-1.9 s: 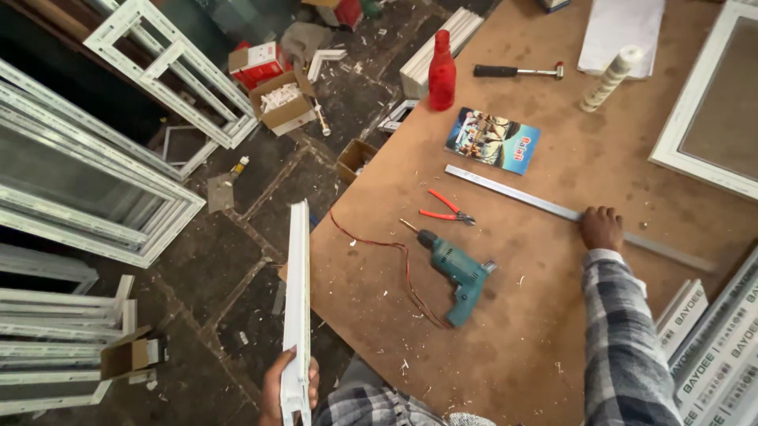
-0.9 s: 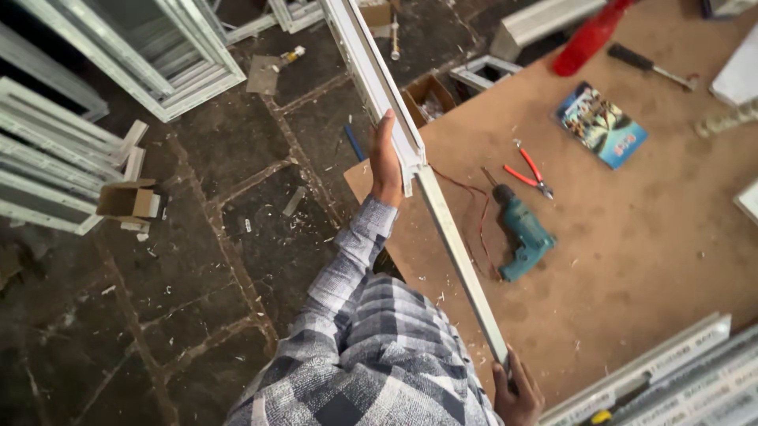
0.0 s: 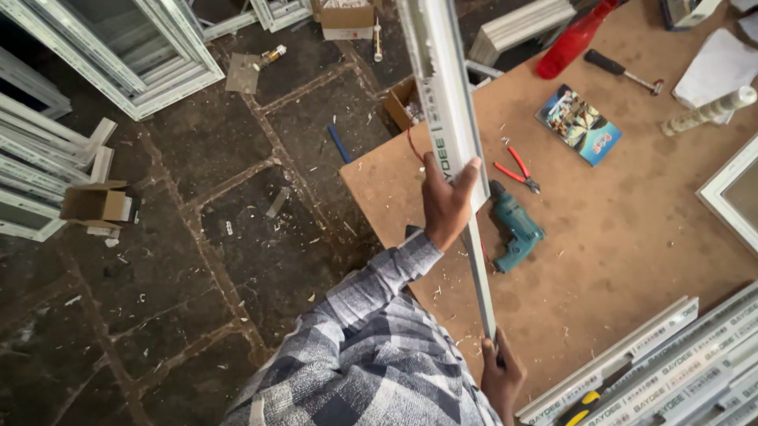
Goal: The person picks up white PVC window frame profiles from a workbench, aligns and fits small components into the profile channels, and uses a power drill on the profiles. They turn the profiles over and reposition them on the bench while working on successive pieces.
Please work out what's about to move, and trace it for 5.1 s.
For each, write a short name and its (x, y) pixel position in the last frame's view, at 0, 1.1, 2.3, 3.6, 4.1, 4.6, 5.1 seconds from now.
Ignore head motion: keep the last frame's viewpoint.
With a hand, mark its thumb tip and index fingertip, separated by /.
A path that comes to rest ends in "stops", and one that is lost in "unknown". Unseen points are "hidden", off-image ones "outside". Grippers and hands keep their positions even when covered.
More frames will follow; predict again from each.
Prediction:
white PVC window profile with slot: (443, 77) (476, 76) (476, 102) (434, 109) (450, 110) (465, 117) (490, 150)
long metal bar: (477, 260) (481, 273) (485, 302) (464, 296) (465, 291) (468, 293) (476, 312)
left hand: (476, 160)/(454, 160) (500, 188)/(469, 184) (490, 134)/(449, 85) (409, 102)/(436, 89) (429, 102)/(450, 96) (444, 108)/(452, 105) (466, 145)/(471, 127)
right hand: (486, 343)/(498, 330) (477, 317)/(487, 307) (487, 333)/(478, 332) (471, 327)/(465, 331) (470, 318)/(463, 312) (472, 321)/(460, 324) (482, 309)/(468, 329)

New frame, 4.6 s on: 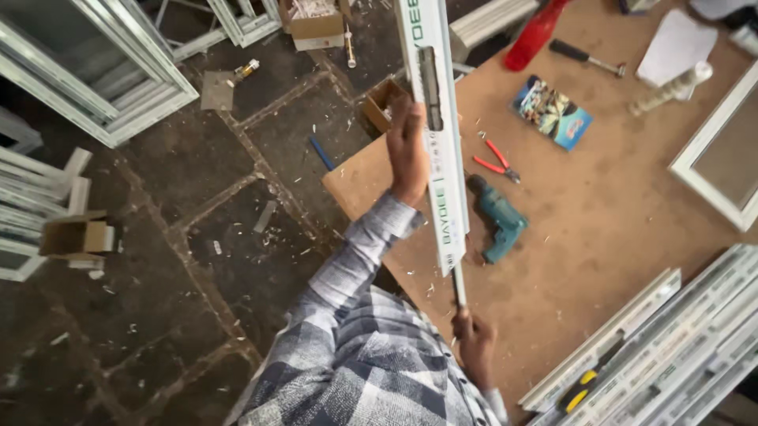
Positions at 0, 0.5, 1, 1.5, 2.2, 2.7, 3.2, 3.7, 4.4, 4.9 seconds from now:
white PVC window profile with slot: (436, 112) (463, 143) (437, 104) (410, 90) (504, 203) (537, 260) (515, 288) (454, 290) stops
long metal bar: (459, 286) (468, 304) (473, 288) (500, 308) (607, 270) stops
teal corded power drill: (500, 215) (500, 215) (500, 215) (500, 215) (500, 215) (500, 215) (500, 215) (500, 215) (522, 201) (515, 206)
left hand: (414, 106)/(422, 102) (440, 140)/(443, 122) (419, 89)/(437, 78) (406, 64)/(389, 43) (491, 176)/(478, 154) (497, 214)/(500, 206) (451, 222)/(468, 229) (429, 249)/(429, 255) (465, 152)/(457, 150) (469, 152)/(464, 149)
right hand: (466, 314)/(454, 318) (474, 300)/(463, 322) (473, 320)/(468, 306) (498, 377)/(497, 375) (505, 311)/(572, 271) (569, 297)/(613, 269) (565, 346)/(589, 320) (494, 341)/(499, 325) (513, 234)/(497, 232) (495, 249)/(489, 251)

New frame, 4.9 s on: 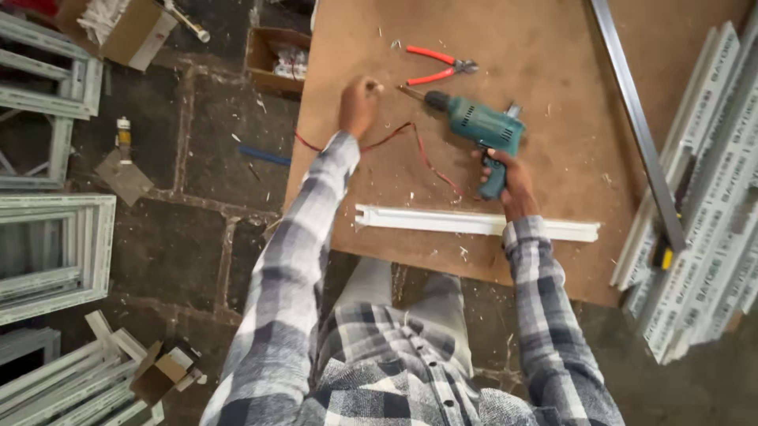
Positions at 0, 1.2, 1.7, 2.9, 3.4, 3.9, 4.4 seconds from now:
teal corded power drill: (486, 128) (510, 372) (497, 362) (472, 283) (464, 263) stops
left hand: (388, 76)/(381, 75) (409, 256)/(415, 256) (433, 251)/(434, 253) (467, 240)/(461, 244) (526, 273)/(499, 227) (525, 271)/(496, 228) (507, 270)/(482, 234)
right hand: (491, 154)/(486, 155) (514, 396)/(527, 343) (522, 386)/(528, 337) (506, 295)/(516, 253) (498, 270)/(509, 241) (496, 272)/(506, 236) (487, 277)/(492, 239)

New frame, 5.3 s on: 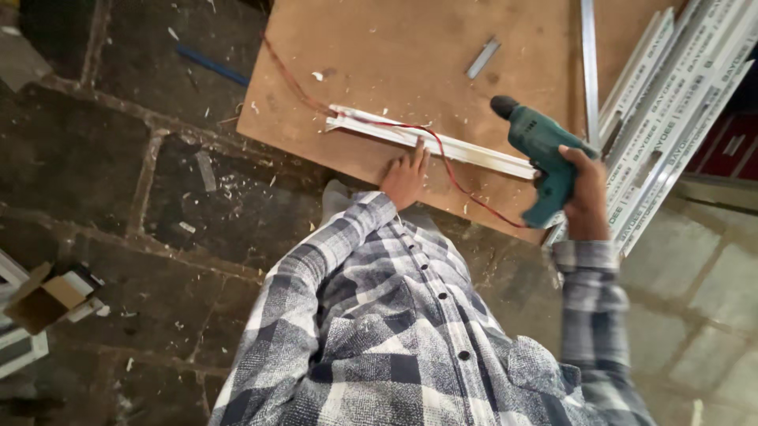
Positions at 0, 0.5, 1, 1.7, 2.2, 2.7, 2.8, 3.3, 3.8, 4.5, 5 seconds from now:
white PVC window profile with slot: (432, 143) (433, 144) (438, 165) (399, 130) (372, 133) (390, 23) (406, 26) (434, 29) (414, 53) (447, 56) (493, 46)
teal corded power drill: (547, 148) (571, 83) stops
short metal channel piece: (482, 58) (482, 58) (482, 58) (482, 58) (486, 47) (492, 162) (481, 175) (483, 176) (468, 170) hidden hidden
left hand: (420, 176)/(425, 146) (422, 163)/(418, 149) (407, 133)/(411, 132) (397, 149)/(416, 148) (381, 172)/(395, 179) (404, 55)/(426, 70) (415, 48)/(436, 64) (449, 62)/(462, 63) (427, 76)/(440, 81) (456, 80)/(478, 92) (509, 72)/(498, 44)
right hand: (565, 150)/(552, 142) (512, 114)/(495, 108) (489, 208)/(478, 178) (436, 203)/(435, 173) (468, 46)/(487, 44) (485, 169)/(502, 148) (473, 190)/(493, 169) (473, 185)/(491, 163) (465, 184)/(492, 145) (475, 189)/(507, 167) (647, 196)/(650, 169)

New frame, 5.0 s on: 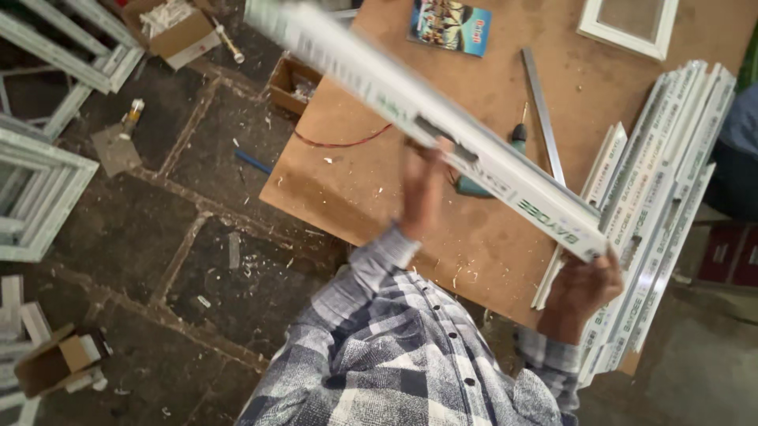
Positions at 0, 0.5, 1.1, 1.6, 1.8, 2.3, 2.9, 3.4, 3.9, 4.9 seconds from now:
white PVC window profile with slot: (444, 133) (454, 151) (436, 151) (414, 156) (411, 156) (407, 163) (414, 153) (412, 161) (413, 162) (423, 157)
left hand: (442, 140)/(441, 127) (455, 177)/(427, 133) (425, 172)/(420, 156) (424, 191)/(409, 158) (422, 197)/(407, 165) (443, 205)/(448, 182) (472, 196)/(463, 172) (486, 208)/(489, 192) (498, 216)/(493, 194) (519, 234)/(521, 197)
right hand: (599, 256)/(600, 235) (604, 242)/(585, 214) (600, 232)/(587, 203) (593, 222)/(576, 195) (593, 222)/(574, 197) (611, 229)/(591, 200) (633, 232)/(609, 193) (634, 240)/(612, 201) (643, 246)/(623, 205) (671, 260)/(654, 219)

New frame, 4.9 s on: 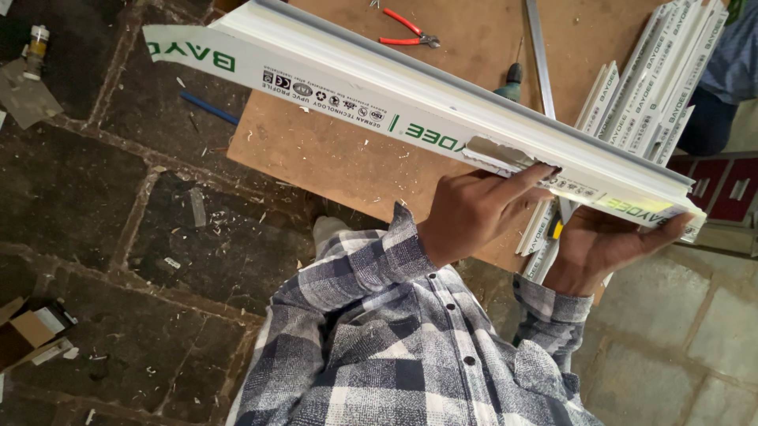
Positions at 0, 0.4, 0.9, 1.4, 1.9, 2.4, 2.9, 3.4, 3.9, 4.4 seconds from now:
white PVC window profile with slot: (448, 118) (450, 118) (468, 144) (422, 194) (397, 180) (391, 175) stops
teal corded power drill: (508, 91) (508, 91) (508, 91) (508, 91) (508, 91) (508, 91) (508, 91) (514, 83) (657, 113) (507, 271)
left hand: (545, 203)/(553, 164) (546, 200)/(555, 164) (456, 174)/(425, 148) (387, 171)/(376, 174) (373, 161)/(372, 166) (366, 164)/(368, 172) (360, 121)/(348, 134) outside (374, 111)/(370, 112) (336, 202)/(343, 201)
right hand: (686, 221)/(670, 176) (688, 223)/(673, 177) (634, 240)/(626, 193) (496, 244)/(503, 219) (477, 218)/(476, 213) (480, 216)/(479, 212) (486, 170)/(475, 169) (499, 152)/(484, 145) (539, 220)/(523, 178) (448, 325)/(449, 275)

